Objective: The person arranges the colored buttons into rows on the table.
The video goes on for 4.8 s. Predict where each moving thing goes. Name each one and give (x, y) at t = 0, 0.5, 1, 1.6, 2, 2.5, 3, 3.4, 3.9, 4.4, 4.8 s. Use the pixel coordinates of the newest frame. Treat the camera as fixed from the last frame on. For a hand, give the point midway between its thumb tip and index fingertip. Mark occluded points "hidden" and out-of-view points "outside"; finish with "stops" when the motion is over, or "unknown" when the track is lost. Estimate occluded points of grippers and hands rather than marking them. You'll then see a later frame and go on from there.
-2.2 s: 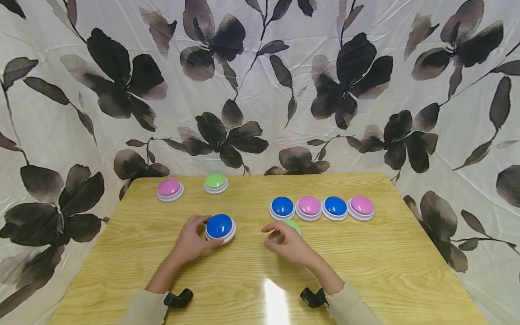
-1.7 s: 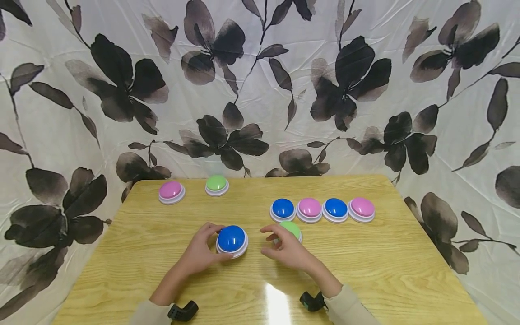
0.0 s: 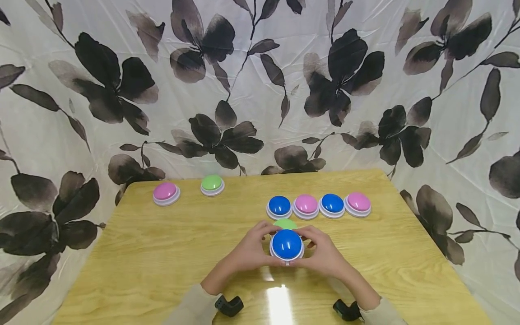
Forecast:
blue button with white base: (287, 246) (299, 235) (313, 225) (313, 225) (315, 225) (314, 227) stops
left hand: (278, 244) (291, 234) (303, 224) (303, 224) (304, 225) (304, 226) (304, 228) (304, 228) (304, 228) (304, 227) (297, 217)
right hand: (281, 245) (294, 236) (308, 225) (307, 226) (308, 227) stops

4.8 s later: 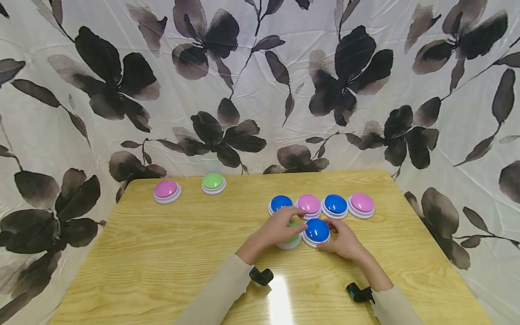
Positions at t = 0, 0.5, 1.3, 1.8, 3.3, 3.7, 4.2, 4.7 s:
green button with white base: (214, 182) (214, 182) (214, 182) (214, 182) (214, 182) (214, 183) (213, 194) (218, 220)
left hand: (299, 218) (270, 222) (222, 225) (204, 216) (208, 184) (208, 184) (207, 195) (213, 219)
right hand: (310, 232) (311, 224) (277, 233) (269, 234) (257, 252) (249, 248) (249, 237) (251, 235)

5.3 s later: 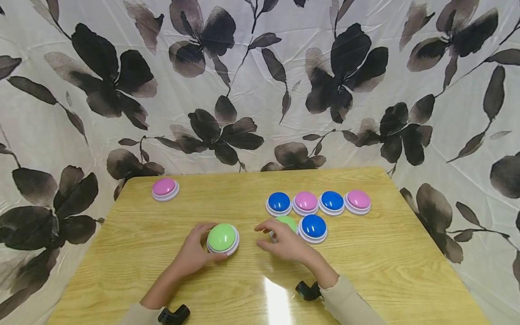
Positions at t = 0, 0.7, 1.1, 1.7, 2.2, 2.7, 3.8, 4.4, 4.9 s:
green button with white base: (222, 238) (241, 247) (255, 244) (282, 229) (312, 220) (333, 219) (342, 221) stops
left hand: (217, 238) (235, 247) (250, 244) (275, 228) (303, 220) (322, 218) (332, 218) stops
right hand: (249, 235) (248, 241) (252, 242) (274, 229) (304, 220) (325, 219) (333, 220) stops

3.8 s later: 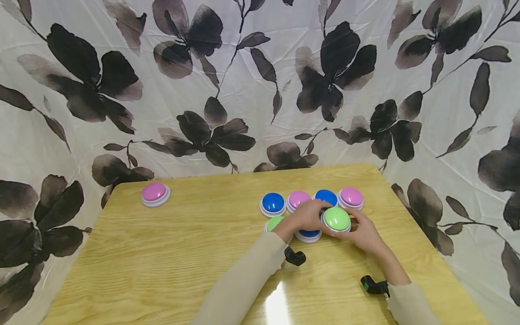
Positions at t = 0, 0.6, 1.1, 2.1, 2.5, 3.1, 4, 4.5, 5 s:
left hand: (326, 217) (327, 220) (326, 220) (325, 222) (325, 222) (324, 221) (290, 213) (263, 216) (236, 227)
right hand: (327, 219) (328, 222) (328, 221) (328, 223) (329, 223) (331, 223) (326, 208) (304, 211) (283, 218)

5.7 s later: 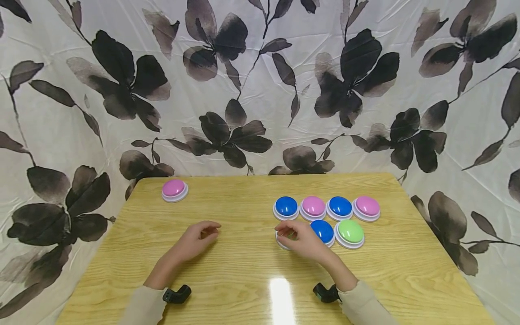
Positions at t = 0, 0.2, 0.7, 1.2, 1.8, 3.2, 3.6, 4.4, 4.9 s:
pink button with white base: (174, 189) (174, 189) (174, 189) (174, 189) (174, 189) (183, 196) (192, 206) (222, 235) (241, 248)
left hand: (213, 228) (203, 225) (183, 210) (168, 197) (164, 185) (178, 197) (186, 207) (216, 235) (236, 248)

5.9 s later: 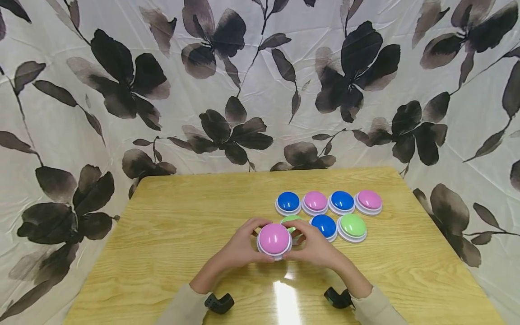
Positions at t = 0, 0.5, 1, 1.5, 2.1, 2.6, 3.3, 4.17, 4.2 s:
pink button with white base: (275, 239) (295, 234) (320, 228) (349, 224) (371, 222) (379, 219) stops
left hand: (268, 240) (287, 233) (312, 227) (340, 224) (359, 221) (366, 217) stops
right hand: (273, 239) (288, 233) (313, 228) (341, 225) (363, 222) (371, 219) stops

